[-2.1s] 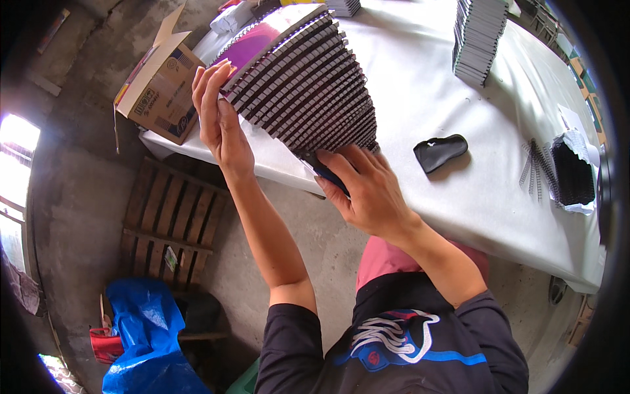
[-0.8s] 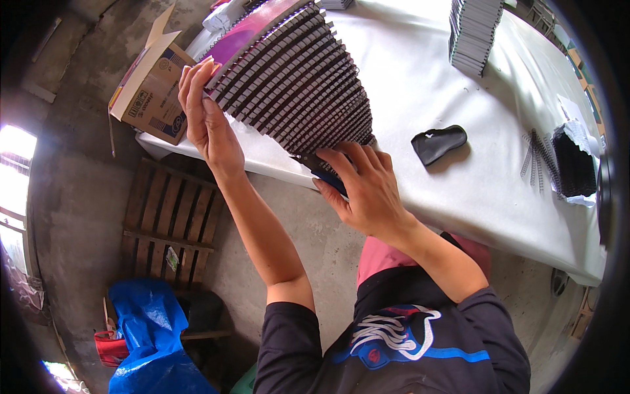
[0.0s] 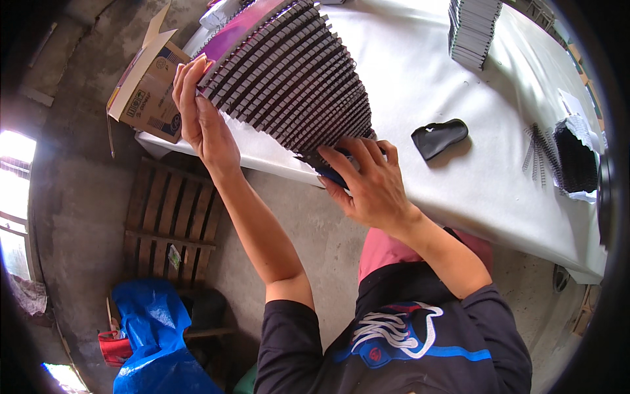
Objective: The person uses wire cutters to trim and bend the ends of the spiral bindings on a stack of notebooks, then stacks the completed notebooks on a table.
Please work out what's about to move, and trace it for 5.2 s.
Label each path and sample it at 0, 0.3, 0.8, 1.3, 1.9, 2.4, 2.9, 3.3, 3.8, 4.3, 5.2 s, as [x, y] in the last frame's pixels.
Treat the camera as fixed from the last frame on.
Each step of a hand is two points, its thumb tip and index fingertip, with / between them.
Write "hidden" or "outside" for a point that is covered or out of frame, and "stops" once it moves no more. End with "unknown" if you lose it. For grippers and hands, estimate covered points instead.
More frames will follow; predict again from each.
blue-handled wire cutters: [328, 170] [331, 178] [338, 173] [335, 187] [340, 178] [341, 174] [340, 177] [345, 184] [338, 182] [345, 184] [345, 184]
right hand: [327, 180]/[326, 151] [326, 183]/[324, 169] [333, 180]/[335, 148] [331, 177]/[328, 172] [332, 185]/[331, 173] [337, 186]/[337, 154] [334, 188]/[336, 162] [334, 191]/[339, 174] [330, 194]/[333, 181] [340, 196]/[342, 168] [344, 196]/[344, 170]

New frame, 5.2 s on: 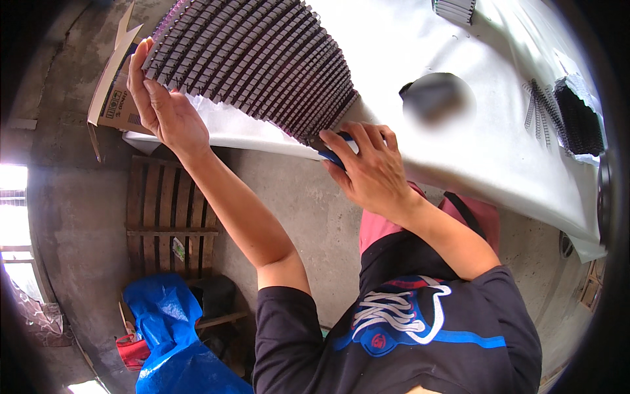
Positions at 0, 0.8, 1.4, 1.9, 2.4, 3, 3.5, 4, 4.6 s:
blue-handled wire cutters: [331, 151] [342, 165] [333, 150] [340, 155] [333, 155] [344, 149] [330, 152] [346, 153] [334, 148]
right hand: [332, 164]/[328, 135] [325, 160]/[323, 156] [330, 161]/[326, 138] [339, 166]/[337, 141] [333, 163]/[330, 143] [341, 158]/[340, 133] [329, 161]/[333, 152] [340, 163]/[340, 140] [332, 156]/[337, 150]

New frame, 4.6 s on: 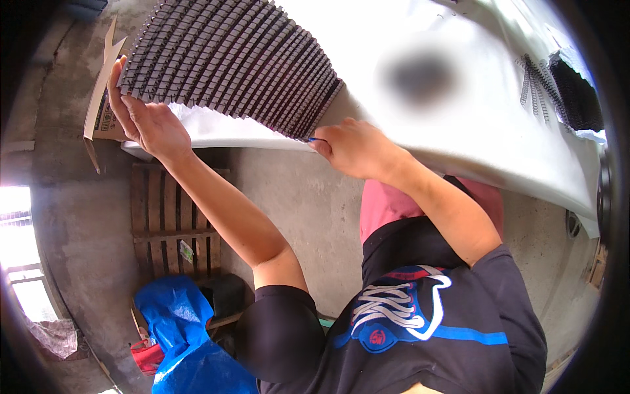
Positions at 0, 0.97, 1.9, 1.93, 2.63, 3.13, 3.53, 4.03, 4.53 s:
stack of purple spiral notebooks: [234, 63] [232, 69] [230, 72] [230, 73] [233, 62] [219, 51] [283, 51] [339, 106] [394, 106]
blue-handled wire cutters: [316, 140] [312, 142] [316, 148] [316, 148] [344, 131] [508, 117] [513, 122] stops
left hand: [117, 102]/[113, 69] [119, 101]/[117, 68] [119, 100]/[115, 68] [119, 100]/[115, 68] [130, 90]/[124, 60] [112, 135]/[94, 97] [243, 70]/[267, 62] [278, 81]/[302, 83] [302, 69]/[325, 77]
right hand: [320, 148]/[325, 141] [326, 154]/[332, 151] [330, 156]/[330, 143] [330, 155]/[330, 144] [352, 138]/[359, 130] [499, 124]/[503, 101] [388, 92]/[362, 106] [361, 66]/[325, 79] [376, 34]/[350, 45]

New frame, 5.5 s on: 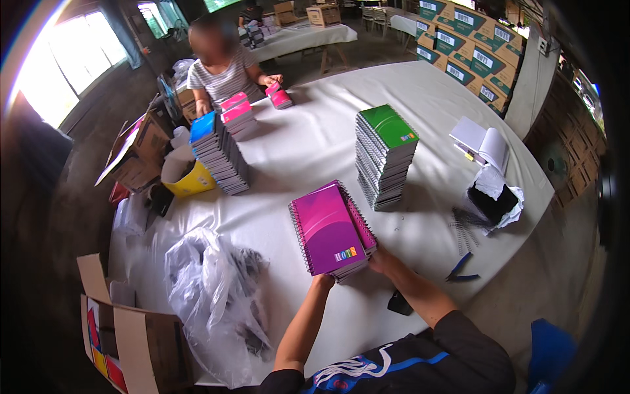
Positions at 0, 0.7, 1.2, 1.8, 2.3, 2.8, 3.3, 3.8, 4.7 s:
stack of purple spiral notebooks: [332, 231] [354, 253] [436, 221] [437, 166] [428, 150] [413, 147] [411, 145] [414, 141] outside
left hand: [322, 241]/[329, 241] [342, 252]/[350, 253] [400, 213]/[408, 217] [402, 167]/[412, 165] [413, 195]/[407, 188] [333, 174]/[338, 175] [348, 175]/[356, 176] [319, 186]/[331, 180] outside
right hand: [358, 228]/[346, 230] [390, 240]/[372, 241] [441, 237]/[434, 232] [445, 179]/[435, 175] [438, 166]/[425, 166] [428, 154]/[412, 158] [426, 157]/[411, 160] [435, 154]/[427, 156] [167, 342]/[158, 334]

